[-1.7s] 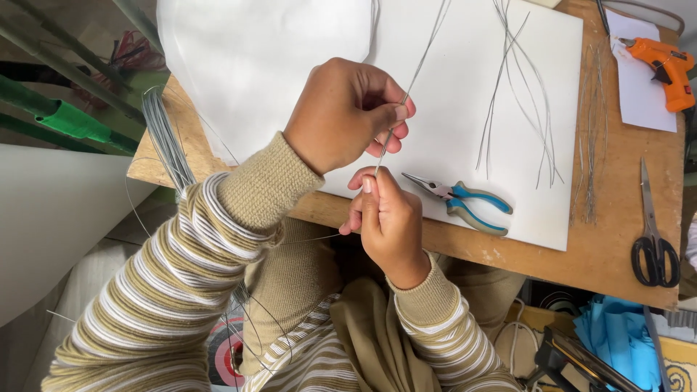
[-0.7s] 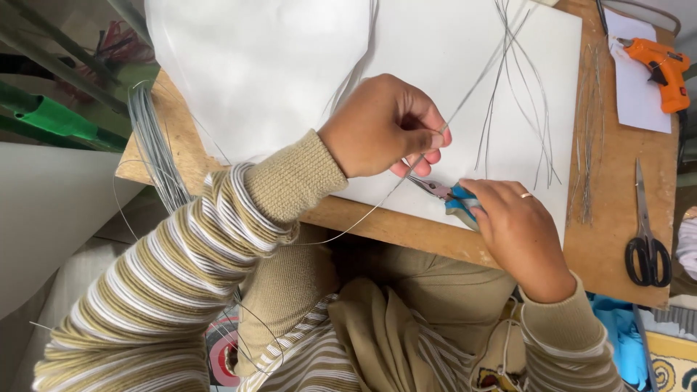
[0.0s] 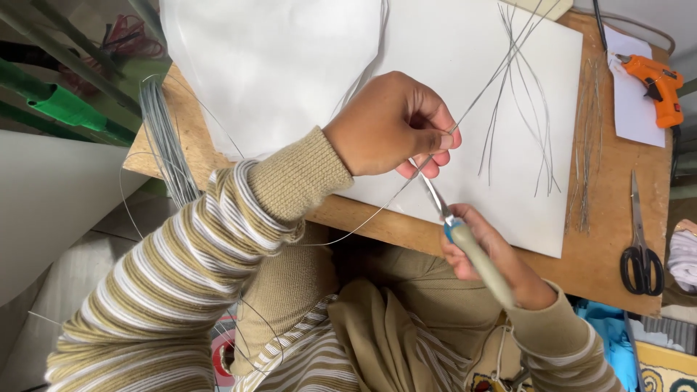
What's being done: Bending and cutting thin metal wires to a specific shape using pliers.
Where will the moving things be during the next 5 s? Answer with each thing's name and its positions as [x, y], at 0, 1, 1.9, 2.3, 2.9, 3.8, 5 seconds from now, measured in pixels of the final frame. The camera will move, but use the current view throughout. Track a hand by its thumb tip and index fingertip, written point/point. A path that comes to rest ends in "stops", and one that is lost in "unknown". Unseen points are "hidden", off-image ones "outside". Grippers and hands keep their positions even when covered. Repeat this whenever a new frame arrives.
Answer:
blue and grey needle-nose pliers: [453, 225] [413, 233] [413, 237] [415, 238] [420, 208] [432, 190] [437, 232]
small bunch of cut wire lengths: [455, 126] [464, 136] [464, 135] [465, 136] [459, 106] [405, 46] [379, 200]
long curling wire strand: [338, 240] [334, 246] [337, 247] [338, 246] [356, 212] [356, 212] [307, 246]
left hand: [450, 140]/[452, 152] [444, 165]/[443, 171] [442, 165]/[439, 179] [441, 166]/[438, 180] [441, 132]/[441, 150] [407, 56]/[407, 64] [279, 241]/[286, 246]
right hand: [447, 262]/[443, 222] [464, 239]/[392, 219] [440, 269]/[398, 240] [428, 270]/[397, 241] [421, 226]/[404, 223] [429, 213]/[433, 215] [425, 261]/[398, 240]

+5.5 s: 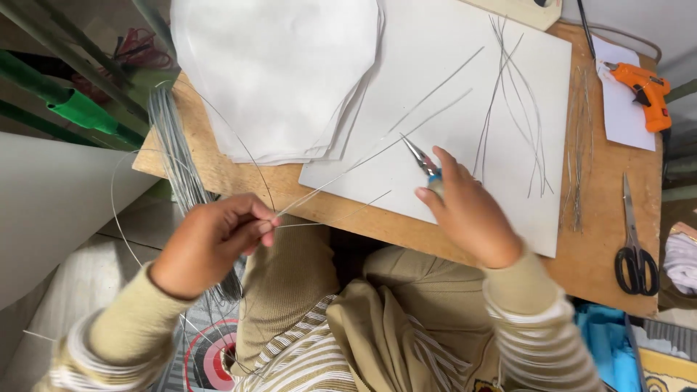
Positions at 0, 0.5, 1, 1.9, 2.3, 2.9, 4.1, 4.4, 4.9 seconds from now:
blue and grey needle-nose pliers: [433, 174] [417, 165] [422, 172] stops
small bunch of cut wire lengths: [338, 179] [360, 185] [342, 215] [243, 196] [124, 255] [191, 242] [191, 234] [198, 232] [105, 255]
long curling wire strand: [305, 224] [322, 224] [310, 246] [288, 226] [309, 218] [287, 284] [247, 242] [258, 230] [245, 289]
left hand: [270, 226]/[279, 228] [291, 227]/[295, 233] [271, 250]/[281, 250] [256, 187]/[260, 194] [136, 258]/[148, 260] [196, 261]/[196, 265] [189, 291]/[191, 298] [195, 298]/[202, 302] [149, 288]/[157, 290]
right hand: [421, 190]/[437, 150] [411, 173]/[419, 147] [359, 240]/[347, 242] [415, 179]/[399, 185] [440, 180]/[428, 188] [399, 239]/[384, 245] [218, 263]/[218, 261] [226, 265]/[247, 256] [221, 296]/[214, 293]

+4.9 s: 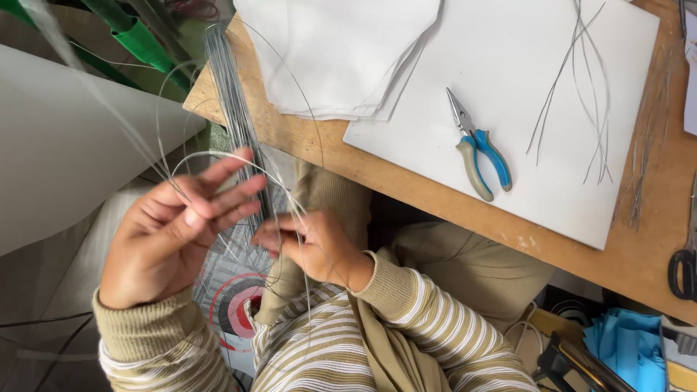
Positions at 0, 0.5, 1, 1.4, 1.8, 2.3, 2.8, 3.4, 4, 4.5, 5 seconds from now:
small bunch of cut wire lengths: [163, 174] [154, 147] [112, 171] [122, 185] [117, 176] [139, 200] [74, 297] [395, 148] [461, 161] [448, 171] [524, 218]
long curling wire strand: [285, 234] [317, 267] [324, 284] [325, 291] [280, 276] [328, 266] [345, 258] [445, 246] [398, 255] [323, 247] [323, 254]
left hand: [201, 214]/[209, 217] [193, 174]/[201, 174] [121, 177]/[124, 178] [116, 187]/[120, 190] [130, 182]/[137, 185] [152, 205]/[159, 211] [75, 301]/[104, 298] [385, 182]/[388, 192] [415, 221]/[417, 224] [425, 223]/[431, 229] [443, 271]/[441, 279]
right hand: [259, 240]/[252, 238] [335, 250]/[327, 256] [366, 268]/[356, 271] [370, 274]/[362, 278] [308, 287]/[290, 273] [407, 265]/[403, 266] [396, 234]/[394, 233] [686, 259]/outside [442, 212]/[443, 199] [460, 199]/[457, 196] [649, 187]/[648, 184]

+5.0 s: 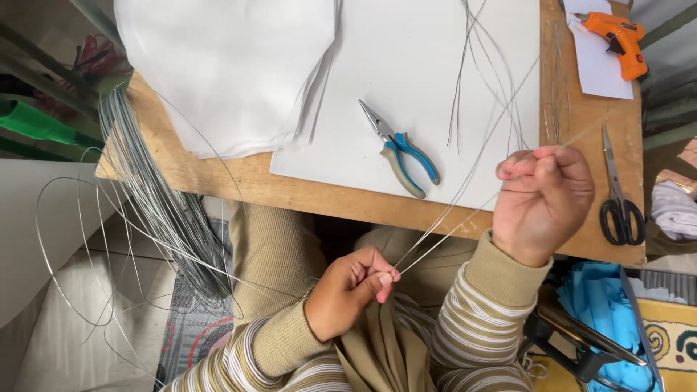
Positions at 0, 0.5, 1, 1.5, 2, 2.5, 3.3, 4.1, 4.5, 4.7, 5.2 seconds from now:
small bunch of cut wire lengths: [452, 207] [493, 196] [491, 210] [498, 196] [488, 203] [459, 164] [417, 175] [457, 160] [464, 145] [467, 146] [464, 154]
long curling wire strand: [267, 289] [272, 283] [271, 274] [272, 274] [270, 270] [276, 271] [373, 280] [282, 230] [272, 221] [271, 227] [272, 227]
left hand: [391, 274]/[391, 282] [385, 262]/[386, 270] [386, 250]/[387, 262] [390, 253]/[392, 261] [400, 259]/[398, 267] [398, 250]/[402, 253] [428, 141]/[443, 133] [451, 164]/[474, 167] [460, 154]/[486, 162] [462, 157]/[489, 165] [458, 163]/[489, 186]
right hand: [543, 156]/[542, 154] [570, 140]/[572, 142] [617, 138]/[610, 139] [572, 148]/[569, 144] [627, 121]/[614, 124] [457, 172]/[446, 137] [417, 199]/[412, 174] [504, 139]/[490, 131] [485, 118]/[488, 123] [484, 119]/[487, 125] [485, 129]/[487, 129]

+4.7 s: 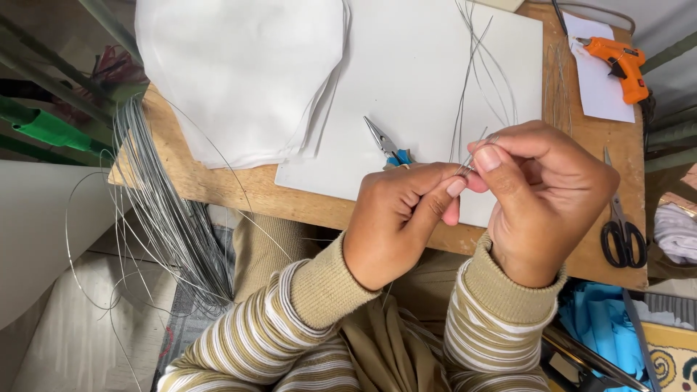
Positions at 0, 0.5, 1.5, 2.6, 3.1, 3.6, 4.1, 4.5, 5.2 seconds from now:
blue and grey needle-nose pliers: [399, 159] [399, 159] [399, 159] [399, 159] [399, 159] [399, 159] [399, 159] [395, 165] [405, 233]
small bunch of cut wire lengths: [464, 169] [462, 176] [452, 168] [413, 84] [401, 121] [406, 106] [408, 76] [384, 41] [420, 51]
long curling wire strand: [272, 240] [273, 240] [275, 238] [219, 228] [352, 247] [350, 238] [196, 232] [314, 232] [325, 258]
left hand: [459, 180]/[485, 187] [454, 185]/[485, 208] [446, 175]/[455, 209] [406, 51]/[420, 87] [393, 3]/[366, 34] [413, 21]/[428, 50] [400, 75]/[417, 99] [383, 41]/[391, 71] [416, 48]/[423, 67]
right hand: [481, 143]/[485, 149] [483, 152]/[484, 152] [459, 150]/[479, 114] [424, 170]/[402, 168] [401, 199]/[389, 213] [395, 200]/[382, 211] [406, 195]/[394, 181] [394, 183]/[420, 150] [443, 232]/[406, 247]

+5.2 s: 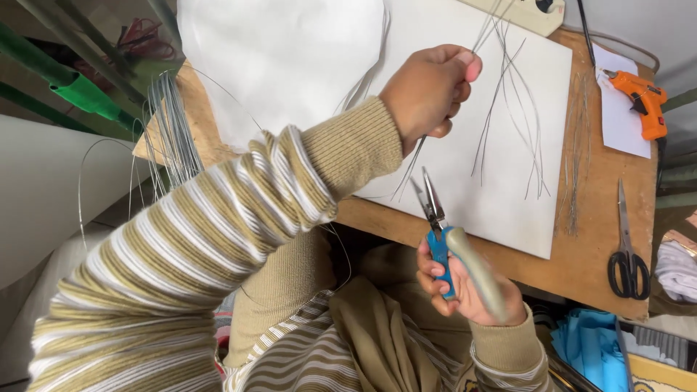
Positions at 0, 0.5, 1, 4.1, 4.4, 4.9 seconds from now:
blue and grey needle-nose pliers: [444, 240] [440, 255] [444, 239] [480, 193] [479, 193] [463, 181]
small bunch of cut wire lengths: [468, 63] [494, 101] [570, 107] [457, 76] [459, 86] [498, 60]
long curling wire strand: [345, 256] [346, 257] [352, 270] [363, 221] stops
left hand: [464, 60]/[470, 79] [482, 125]/[487, 124] [560, 109]/[561, 135] [470, 25]/[476, 31] [466, 50]/[469, 53] [485, 51]/[509, 51]
right hand: [462, 244]/[422, 254] [519, 279]/[441, 273] [506, 268]/[429, 253] [475, 218]/[465, 197] [484, 214]/[481, 211] [465, 205]/[465, 197]

